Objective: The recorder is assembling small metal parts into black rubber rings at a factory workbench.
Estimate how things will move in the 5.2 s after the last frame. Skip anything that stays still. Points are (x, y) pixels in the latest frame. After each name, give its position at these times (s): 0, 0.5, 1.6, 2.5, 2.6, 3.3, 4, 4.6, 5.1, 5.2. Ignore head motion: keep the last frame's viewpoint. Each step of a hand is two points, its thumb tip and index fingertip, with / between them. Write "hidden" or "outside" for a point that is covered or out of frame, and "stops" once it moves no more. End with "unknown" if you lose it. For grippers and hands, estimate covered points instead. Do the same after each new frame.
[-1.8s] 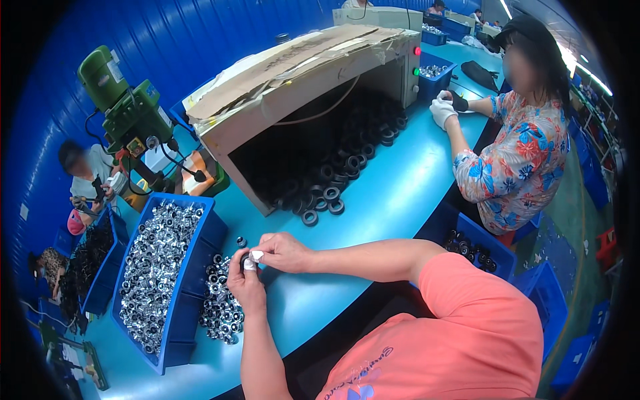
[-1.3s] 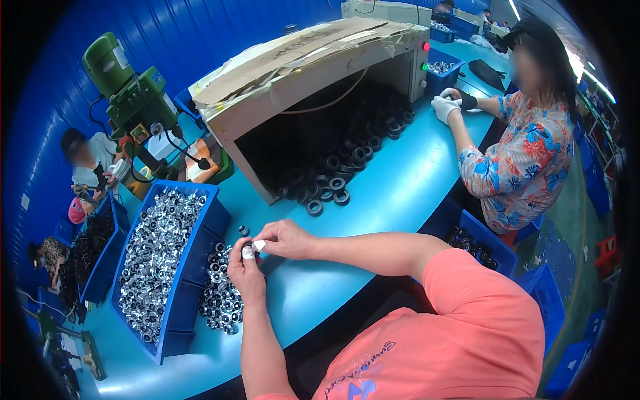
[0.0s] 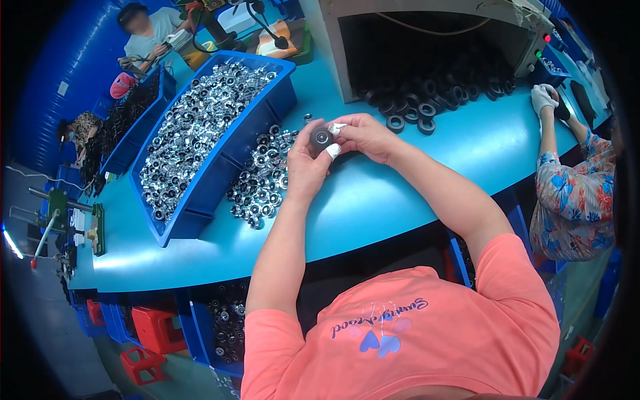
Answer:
black rubber ring with metal insert: (321, 137) (296, 162) hidden hidden hidden hidden hidden hidden hidden hidden
black rubber ring: hidden hidden hidden (343, 131) (338, 139) (304, 131) (305, 138) (310, 136) stops
small shiny metal insert: (308, 118) (308, 118) (308, 118) (308, 118) (308, 118) (318, 120) (330, 123) (330, 131) stops
left hand: (338, 148)/(323, 123) (316, 167)/(295, 150) (379, 186)/(384, 172) (340, 148)/(340, 127) (337, 148)/(338, 128) (319, 142)/(301, 115) (324, 147)/(306, 122) stops
right hand: (330, 128)/(322, 133) (325, 132)/(325, 141) (349, 36)/(346, 24) (359, 130)/(356, 117) (353, 138)/(350, 124) (317, 128)/(307, 109) (328, 135)/(323, 118) (328, 144)/(321, 128) stops

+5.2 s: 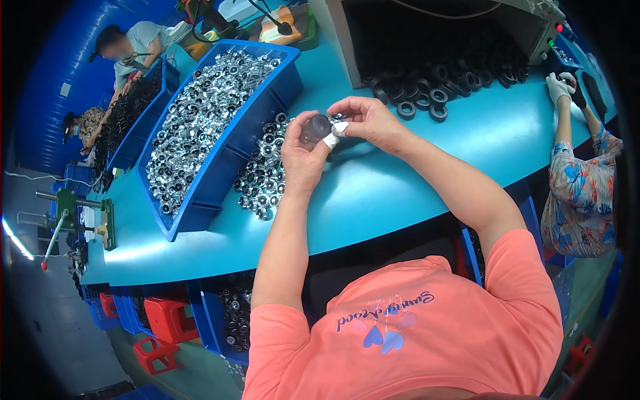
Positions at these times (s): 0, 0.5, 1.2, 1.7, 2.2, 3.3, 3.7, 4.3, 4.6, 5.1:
left hand: (334, 137)/(316, 113) (327, 137)/(311, 115) (323, 141)/(313, 118) (332, 138)/(316, 116) (331, 140)/(321, 118) (328, 130)/(325, 115) (326, 129)/(325, 116) (320, 129)/(323, 113) (322, 132)/(322, 116) (338, 143)/(327, 114)
right hand: (340, 129)/(328, 115) (338, 127)/(329, 116) (339, 134)/(330, 114) (334, 141)/(331, 121) (333, 141)/(331, 125) (335, 130)/(326, 118) (333, 128)/(325, 123) (331, 126)/(322, 121) (330, 127)/(323, 122) (331, 134)/(325, 124)

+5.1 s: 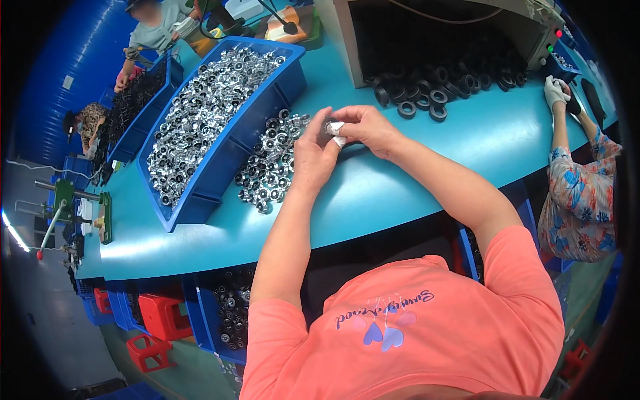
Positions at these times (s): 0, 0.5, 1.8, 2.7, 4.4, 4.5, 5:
black rubber ring: (326, 130) (332, 130) (285, 176) hidden hidden hidden hidden
black rubber ring: hidden hidden hidden hidden (397, 44) (398, 49) (323, 126)
left hand: (339, 140)/(330, 111) (341, 139)/(329, 114) (302, 174)/(279, 161) (393, 171)/(396, 161) (384, 156)/(389, 147) (382, 151)/(386, 142) (309, 123)/(313, 110)
right hand: (333, 130)/(327, 121) (336, 131)/(332, 122) (333, 137)/(330, 138) (353, 39)/(353, 37) (391, 58)/(381, 31) (393, 61)/(384, 32) (328, 132)/(312, 111)

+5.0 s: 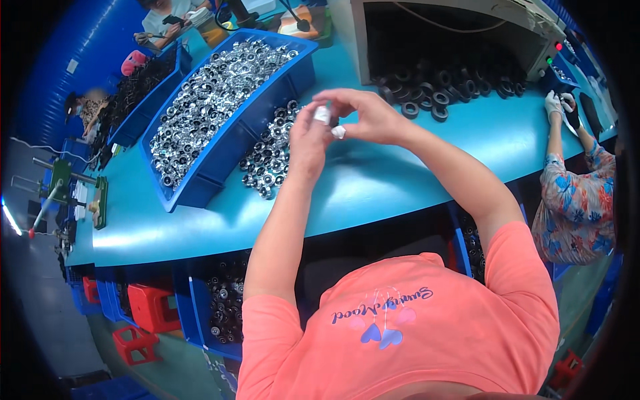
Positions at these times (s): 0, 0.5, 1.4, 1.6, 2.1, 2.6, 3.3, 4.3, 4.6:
black rubber ring: (331, 117) (312, 123) (308, 124) (305, 120) (301, 121) (301, 125) (296, 123) (301, 118) (304, 118)
small shiny metal insert: hidden hidden hidden hidden (324, 112) (322, 101) (319, 106) (312, 118) hidden
left hand: (318, 113)/(322, 102) (293, 116)/(317, 104) (286, 119)/(306, 105) (283, 118)/(304, 103) (279, 119)/(295, 105) (277, 117)/(297, 121) (271, 117)/(295, 107) (303, 119)/(305, 107) (305, 119)/(304, 106)
right hand: (336, 123)/(321, 103) (320, 127)/(307, 112) (324, 137)/(310, 128) (323, 133)/(310, 122) (325, 115)/(315, 107) (325, 104)/(316, 96) (323, 120)/(311, 102) (322, 126)/(313, 110) (318, 124)/(312, 108)

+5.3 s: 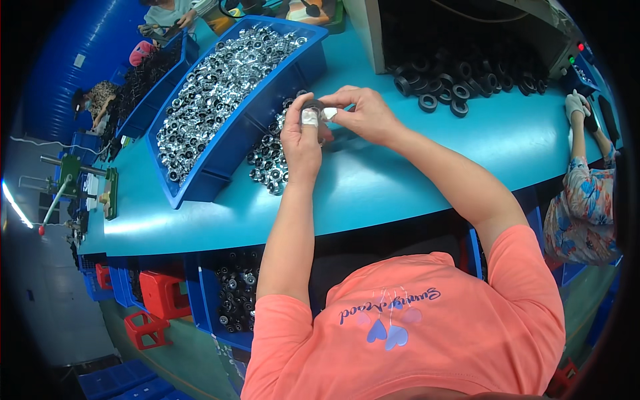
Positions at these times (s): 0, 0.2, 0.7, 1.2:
black rubber ring: (313, 109) (311, 113) (320, 108) (328, 110)
left hand: (312, 112)/(313, 99) (310, 112)/(312, 98) (334, 119)/(315, 92) (332, 121)/(318, 94)

